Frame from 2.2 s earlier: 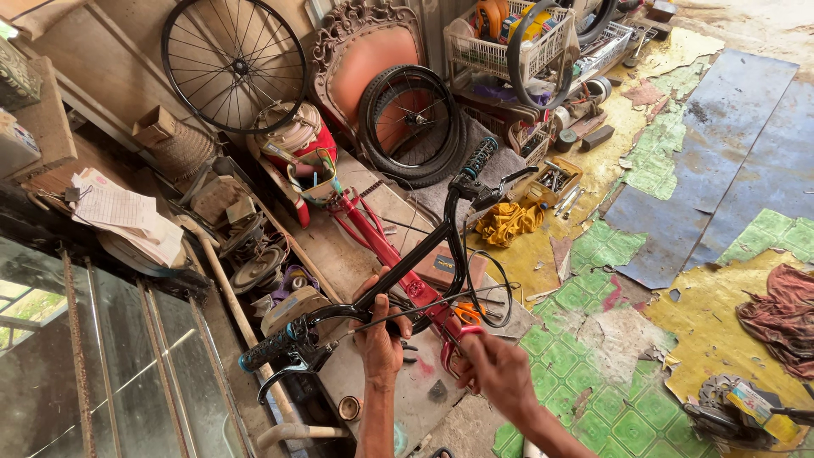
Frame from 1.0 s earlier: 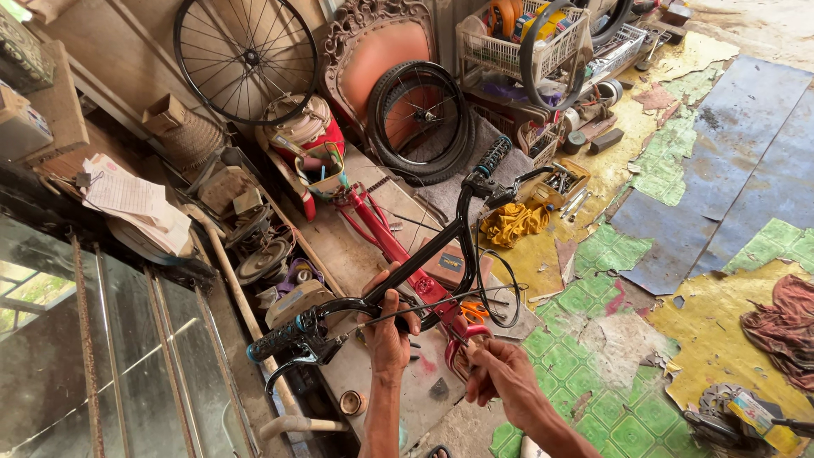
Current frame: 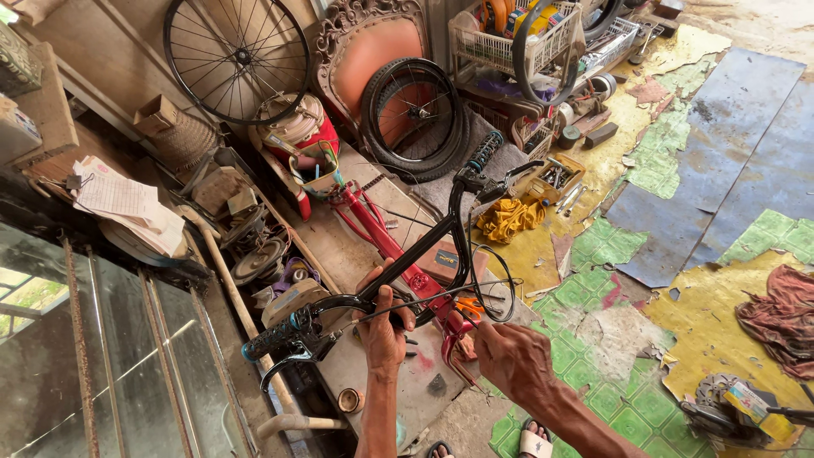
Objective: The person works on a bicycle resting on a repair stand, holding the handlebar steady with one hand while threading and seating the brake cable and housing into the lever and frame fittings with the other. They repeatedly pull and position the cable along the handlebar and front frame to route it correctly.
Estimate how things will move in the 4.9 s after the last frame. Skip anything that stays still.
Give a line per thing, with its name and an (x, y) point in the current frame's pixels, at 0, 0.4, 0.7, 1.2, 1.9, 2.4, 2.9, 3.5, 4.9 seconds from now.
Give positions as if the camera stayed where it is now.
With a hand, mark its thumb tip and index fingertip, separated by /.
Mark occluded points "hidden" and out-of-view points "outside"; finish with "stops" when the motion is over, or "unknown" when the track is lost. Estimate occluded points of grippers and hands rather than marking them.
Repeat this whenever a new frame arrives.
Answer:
black bicycle handlebar with grips and brake levers: (410, 257) (410, 258) (413, 258) (414, 257) (412, 258) (414, 251) (423, 240) (399, 240) (384, 245)
metal hex key: hidden hidden (472, 332) hidden hidden hidden hidden hidden (448, 305)
left hand: (383, 290)/(380, 271) (385, 292)/(381, 272) (386, 293)/(382, 272) (388, 292)/(383, 270) (385, 293)/(382, 273) (385, 289)/(381, 268) (396, 272)/(390, 256) (374, 272)/(369, 256) (361, 271)/(362, 252)
right hand: (479, 334)/(486, 340) (481, 337)/(488, 345) (481, 329)/(478, 335) (469, 341)/(474, 333) (529, 357)/(526, 356) (522, 332)/(520, 328) (498, 271)/(497, 269) (486, 262)/(491, 264) (452, 309)/(448, 302)

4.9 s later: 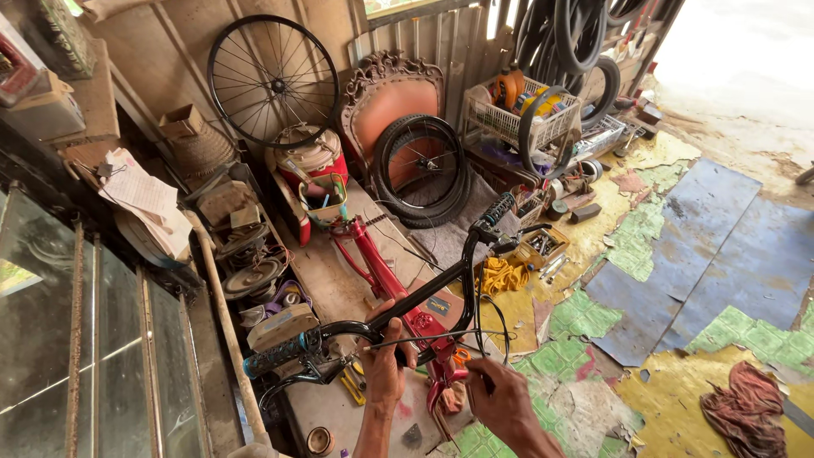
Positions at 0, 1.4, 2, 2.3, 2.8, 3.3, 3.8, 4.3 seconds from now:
black bicycle handlebar with grips and brake levers: (421, 294) (424, 301) (425, 304) (426, 304) (424, 308) (424, 308) (428, 310) (431, 309)
left hand: (395, 318)/(394, 298) (399, 323)/(401, 302) (400, 327)/(401, 306) (400, 329)/(400, 308) (400, 331)/(401, 310) (401, 328)/(401, 307) (403, 332)/(402, 310) (408, 331)/(409, 309)
right hand: (472, 372)/(469, 364) (469, 364)/(465, 361) (471, 374)/(473, 371) (476, 373)/(474, 377) (463, 363)/(457, 373) (468, 364)/(465, 375) (469, 376)/(476, 382) (471, 363)/(464, 371)

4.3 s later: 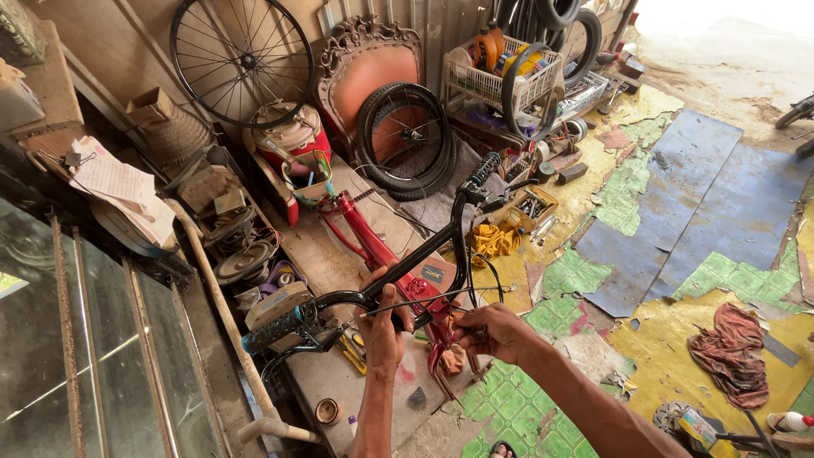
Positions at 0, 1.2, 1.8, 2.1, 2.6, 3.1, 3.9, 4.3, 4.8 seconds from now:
right hand: (455, 312)/(450, 320) (456, 321)/(464, 325) (453, 314)/(450, 321) (465, 312)/(470, 325) (445, 302)/(438, 319) (448, 320)/(451, 326) (439, 329)/(445, 331) (436, 320)/(430, 327) (437, 318)/(435, 334)

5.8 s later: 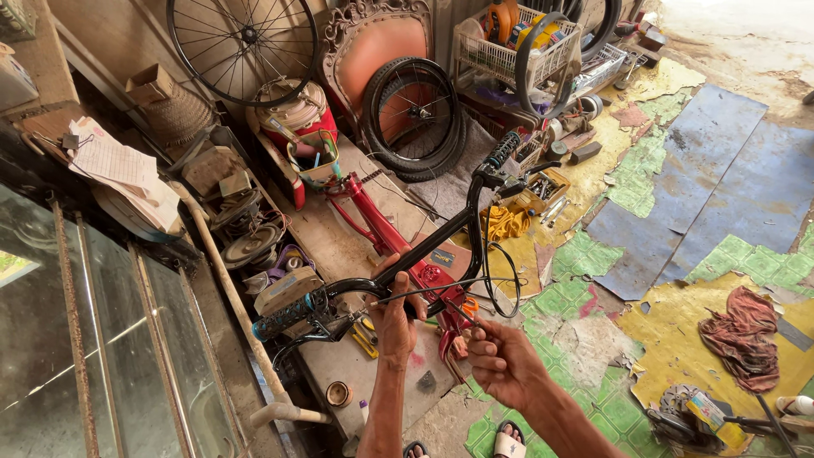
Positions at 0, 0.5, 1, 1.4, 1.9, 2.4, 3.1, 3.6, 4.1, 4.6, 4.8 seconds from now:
right hand: (481, 317)/(484, 334) (465, 333)/(470, 322) (471, 321)/(469, 319) (484, 336)/(480, 335) (481, 331)/(475, 320) (476, 336)/(471, 322) (485, 335)/(476, 344) (488, 323)/(487, 320) (486, 320)/(487, 322) (491, 307)/(483, 312) (487, 314)/(487, 312)

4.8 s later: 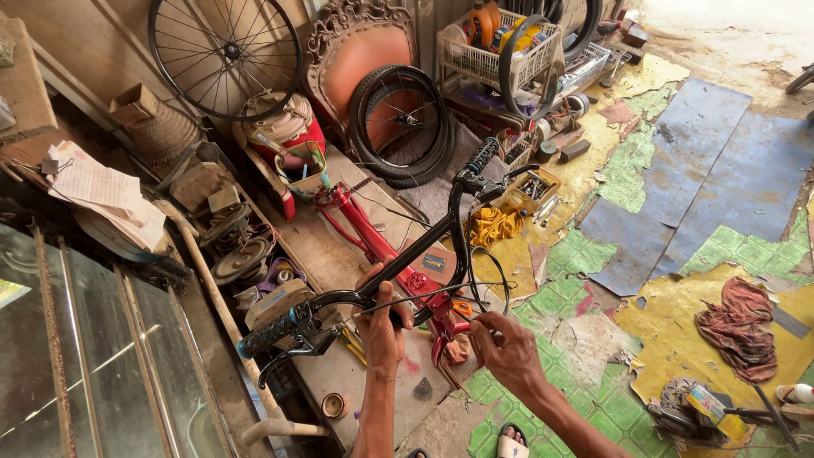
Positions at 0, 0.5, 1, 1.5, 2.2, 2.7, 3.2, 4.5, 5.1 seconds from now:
metal hex key: (462, 316) (463, 317) (458, 318) (449, 318) (445, 318) (450, 322) (465, 310) (466, 327) (456, 328)
right hand: (473, 324)/(473, 322) (473, 318)/(466, 339) (474, 328)/(477, 339) (457, 331)/(463, 333) (458, 321)/(455, 336) (464, 331)/(463, 342) (470, 321)/(477, 327) (477, 339)/(480, 345) (466, 342)/(472, 340)

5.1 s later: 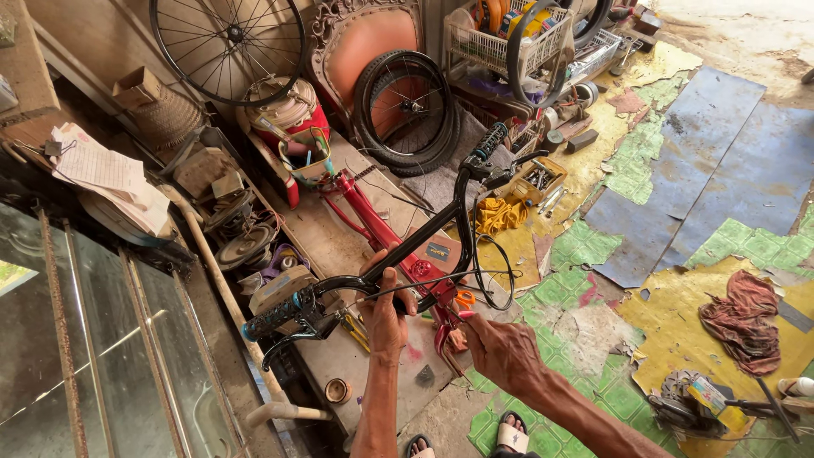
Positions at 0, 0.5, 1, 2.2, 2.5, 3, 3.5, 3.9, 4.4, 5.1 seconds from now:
metal hex key: (455, 314) (449, 309) (453, 315) (465, 293) (462, 291) (460, 285) (462, 286) (464, 306) (488, 364) (464, 347)
left hand: (387, 268)/(385, 248) (387, 268)/(385, 248) (387, 269)/(383, 250) (387, 266)/(385, 246) (387, 266)/(384, 245) (386, 264)/(384, 245) (386, 265)/(384, 246) (388, 265)/(384, 245) (400, 275)/(385, 249) (457, 343)/(469, 345)
right hand: (465, 328)/(471, 326) (469, 324)/(473, 328) (465, 313)/(457, 325) (473, 302)/(477, 305) (471, 300)/(478, 308) (475, 296)/(481, 309) (464, 290)/(465, 305) (471, 314)/(474, 315) (486, 348)/(487, 348) (469, 325)/(469, 313)

